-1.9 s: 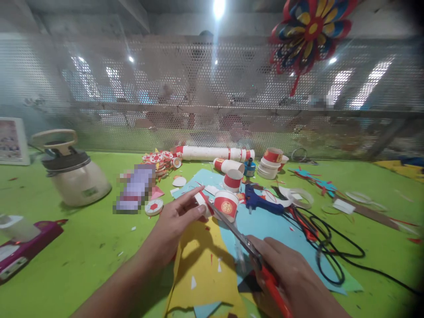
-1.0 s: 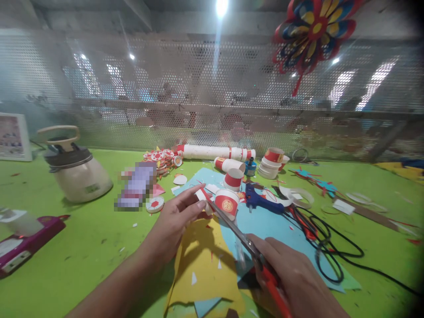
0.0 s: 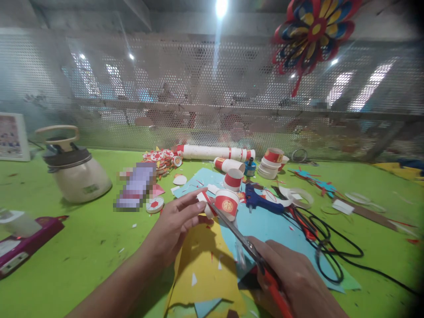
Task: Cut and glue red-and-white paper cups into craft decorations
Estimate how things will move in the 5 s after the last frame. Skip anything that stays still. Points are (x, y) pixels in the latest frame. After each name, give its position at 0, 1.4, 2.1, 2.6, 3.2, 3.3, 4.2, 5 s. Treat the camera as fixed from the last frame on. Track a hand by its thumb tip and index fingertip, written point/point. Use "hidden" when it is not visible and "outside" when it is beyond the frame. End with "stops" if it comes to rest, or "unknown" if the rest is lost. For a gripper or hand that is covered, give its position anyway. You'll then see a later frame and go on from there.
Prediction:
left hand: (206, 201)/(209, 186) (208, 201)/(214, 203) (205, 200)/(206, 187) (210, 204)/(209, 188) (209, 204)/(211, 188) (209, 204)/(210, 187) (212, 205)/(210, 189) (209, 204)/(206, 185)

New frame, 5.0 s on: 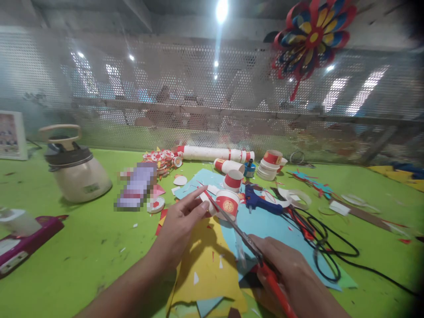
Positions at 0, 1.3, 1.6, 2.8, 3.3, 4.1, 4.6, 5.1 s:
left hand: (211, 203)/(208, 185) (215, 205)/(209, 188) (212, 200)/(207, 186) (213, 201)/(210, 188) (211, 200)/(211, 193) (213, 202)/(208, 197) (216, 205)/(210, 196) (210, 200)/(209, 193)
right hand: (258, 267)/(241, 245) (256, 268)/(244, 255) (259, 266)/(242, 243) (257, 267)/(239, 243) (256, 264)/(243, 250) (253, 268)/(241, 252) (257, 267)/(240, 246) (255, 265)/(242, 247)

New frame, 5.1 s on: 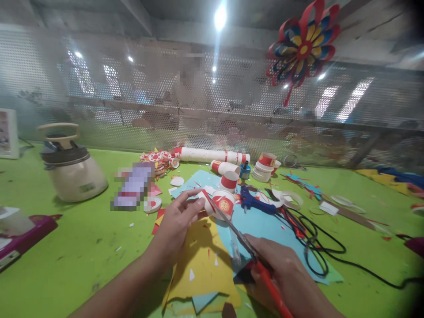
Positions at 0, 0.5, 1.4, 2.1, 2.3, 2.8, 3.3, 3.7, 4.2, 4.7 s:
right hand: (248, 262)/(236, 245) (251, 264)/(236, 242) (250, 263)/(235, 243) (249, 265)/(235, 247) (248, 264)/(234, 245) (245, 270)/(233, 246) (248, 265)/(233, 244) (246, 267)/(236, 264) (245, 264)/(233, 254) (251, 265)/(235, 245)

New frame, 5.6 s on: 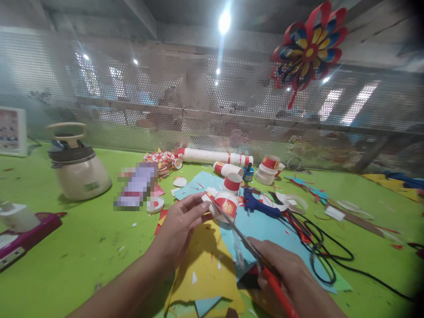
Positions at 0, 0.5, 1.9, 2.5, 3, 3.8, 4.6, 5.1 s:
right hand: (254, 269)/(238, 248) (253, 269)/(240, 255) (250, 269)/(242, 265) (249, 271)/(238, 253) (253, 271)/(238, 254) (252, 271)/(236, 252) (255, 272)/(237, 260) (252, 270)/(238, 250)

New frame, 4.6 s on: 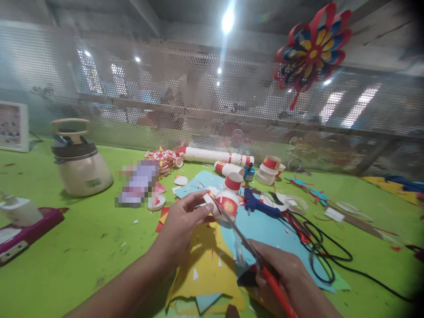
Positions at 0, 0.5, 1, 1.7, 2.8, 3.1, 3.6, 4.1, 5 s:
left hand: (217, 203)/(214, 193) (214, 199)/(211, 192) (216, 200)/(214, 197) (216, 202)/(213, 196) (215, 201)/(211, 194) (216, 201)/(212, 195) (211, 197)/(210, 195) (215, 200)/(211, 197) (217, 202)/(214, 198)
right hand: (255, 270)/(238, 258) (253, 268)/(238, 248) (256, 266)/(240, 243) (254, 267)/(240, 254) (256, 269)/(240, 251) (253, 270)/(240, 254) (253, 264)/(241, 259) (259, 267)/(242, 258) (257, 271)/(240, 253)

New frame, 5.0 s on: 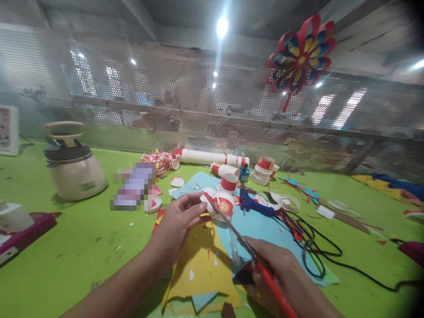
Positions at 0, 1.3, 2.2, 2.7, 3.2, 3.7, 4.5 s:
right hand: (251, 268)/(235, 252) (253, 268)/(235, 252) (251, 267)/(237, 257) (249, 262)/(239, 264) (247, 263)/(236, 256) (250, 264)/(238, 262) (251, 263)/(237, 257)

